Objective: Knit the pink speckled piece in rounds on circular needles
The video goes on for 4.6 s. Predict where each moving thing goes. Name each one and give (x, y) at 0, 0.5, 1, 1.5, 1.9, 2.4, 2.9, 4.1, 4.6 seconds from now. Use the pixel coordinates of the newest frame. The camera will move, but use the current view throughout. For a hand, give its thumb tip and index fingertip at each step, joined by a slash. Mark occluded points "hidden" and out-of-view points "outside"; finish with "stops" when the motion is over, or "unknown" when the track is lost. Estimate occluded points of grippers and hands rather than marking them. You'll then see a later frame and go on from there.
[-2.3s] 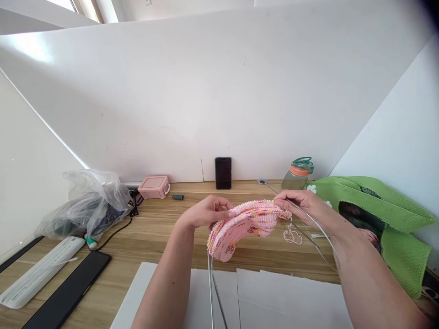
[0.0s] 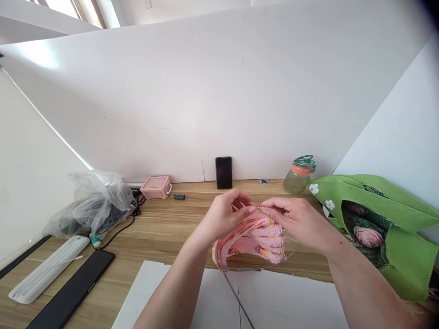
pink speckled knitting on circular needles: (252, 238) (270, 214) (278, 201) (255, 202) (247, 231) (255, 241) (262, 242) (271, 228) (269, 237)
left hand: (256, 208)/(252, 207) (240, 236)/(234, 236) (253, 232)/(250, 233) (211, 187)/(210, 194) (230, 207)/(242, 209) (235, 211)/(238, 217) (221, 198)/(224, 204) (173, 280)/(183, 294) (243, 202)/(243, 195)
right hand: (261, 208)/(255, 214) (278, 192)/(276, 194) (297, 181)/(296, 178) (287, 198)/(287, 204) (261, 207)/(250, 199) (250, 211)/(246, 214) (253, 204)/(249, 208) (264, 193)/(260, 200) (260, 209)/(255, 217)

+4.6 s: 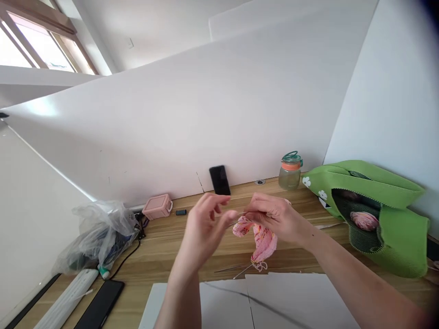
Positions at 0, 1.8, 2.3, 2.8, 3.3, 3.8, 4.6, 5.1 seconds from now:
pink speckled knitting on circular needles: (261, 239) (215, 219) (217, 216) (241, 208) (243, 215) (243, 233) (232, 222) (236, 230)
left hand: (231, 210)/(231, 203) (200, 199)/(205, 208) (201, 197)/(206, 206) (207, 200)/(211, 200) (216, 208)/(219, 210) (231, 218)/(233, 217) (224, 203)/(227, 208) (228, 213)/(227, 219)
right hand: (249, 213)/(247, 221) (303, 176)/(289, 183) (230, 221)/(235, 229) (256, 199)/(255, 202) (255, 204)/(253, 207) (245, 220)/(248, 227) (283, 177)/(271, 181) (258, 201)/(257, 206)

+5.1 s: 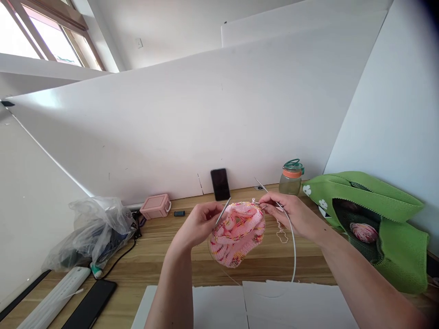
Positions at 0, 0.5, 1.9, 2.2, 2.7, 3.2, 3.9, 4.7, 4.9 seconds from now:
pink speckled knitting on circular needles: (237, 234) (235, 240) (224, 234) (231, 243) (231, 242) (233, 246) (235, 247) (232, 254) (236, 245)
left hand: (231, 216)/(229, 223) (237, 220)/(241, 227) (224, 206)/(225, 210) (233, 208)/(234, 213) (233, 208)/(234, 211) (239, 213)/(240, 217) (237, 212)/(229, 226) (242, 217)/(241, 231) (241, 215)/(236, 229)
right hand: (261, 205)/(260, 211) (252, 216)/(252, 222) (268, 196)/(267, 196) (246, 218)/(240, 217) (269, 191)/(268, 195) unknown

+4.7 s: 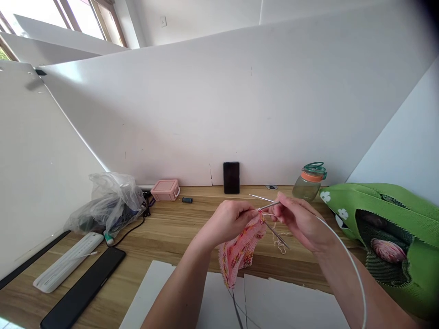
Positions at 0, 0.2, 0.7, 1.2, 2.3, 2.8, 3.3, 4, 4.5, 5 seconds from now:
pink speckled knitting on circular needles: (241, 245) (246, 238) (251, 231) (263, 211) (251, 248) (262, 223) (268, 220) (262, 239) (254, 239) (253, 244)
left hand: (257, 211)/(252, 225) (256, 209)/(248, 222) (258, 211)/(255, 203) (237, 193)/(230, 205) (252, 213)/(259, 223) (247, 200)/(246, 206) (240, 198)/(237, 207) (254, 213)/(253, 221) (251, 214)/(252, 220) (255, 212)/(257, 218)
right hand: (275, 195)/(276, 218) (286, 189)/(286, 210) (291, 187)/(292, 206) (316, 178)/(321, 195) (264, 201)/(272, 225) (299, 183)/(300, 202) (305, 182)/(309, 202) (282, 192)/(289, 216) (268, 200)/(274, 224) (268, 200)/(275, 223)

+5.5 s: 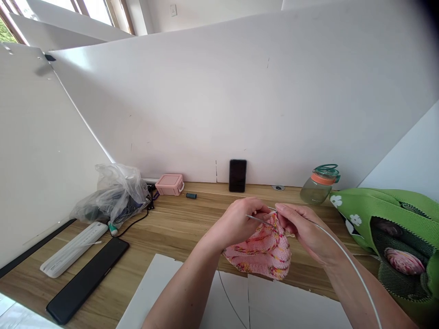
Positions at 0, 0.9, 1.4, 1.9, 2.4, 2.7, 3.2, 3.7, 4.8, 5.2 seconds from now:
pink speckled knitting on circular needles: (262, 249) (271, 216) (272, 230) (276, 239) (267, 241) (263, 242) (261, 239) (258, 239) (265, 247) (264, 248)
left hand: (268, 214)/(273, 221) (245, 195)/(245, 203) (261, 208)/(261, 213) (271, 214)/(271, 221) (273, 214)/(272, 207) (269, 209)/(274, 205) (272, 205)/(271, 201) (273, 204)/(267, 204) (285, 221)/(277, 221) (285, 219)/(278, 221)
right hand: (274, 204)/(284, 228) (310, 184)/(315, 206) (294, 193)/(303, 218) (289, 195)/(297, 222) (272, 202)/(280, 227) (286, 198)/(282, 219) (323, 189)/(297, 188) (311, 193)/(294, 199) (274, 209)/(286, 228) (279, 206)/(291, 225)

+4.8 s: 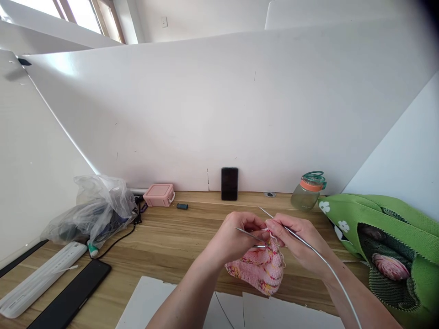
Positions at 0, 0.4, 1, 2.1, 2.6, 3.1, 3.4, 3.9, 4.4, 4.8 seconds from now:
pink speckled knitting on circular needles: (259, 266) (259, 268) (255, 266) (250, 260) (253, 264) (256, 268) (253, 266) (252, 266) (257, 255) (261, 256)
left hand: (278, 237)/(270, 236) (278, 236)/(271, 236) (269, 231)/(275, 228) (264, 227)/(265, 223) (266, 238)/(275, 228) (266, 240)/(274, 230) (262, 238)/(270, 230) (270, 234)/(271, 231) (270, 237)/(274, 230) (264, 235)/(271, 229)
right hand: (267, 223)/(279, 243) (272, 220)/(285, 240) (267, 218)/(276, 239) (279, 211)/(281, 232) (267, 221)/(278, 241) (274, 217)/(283, 238) (276, 214)/(283, 235) (271, 218)/(278, 236) (279, 212)/(282, 232) (285, 208)/(287, 227)

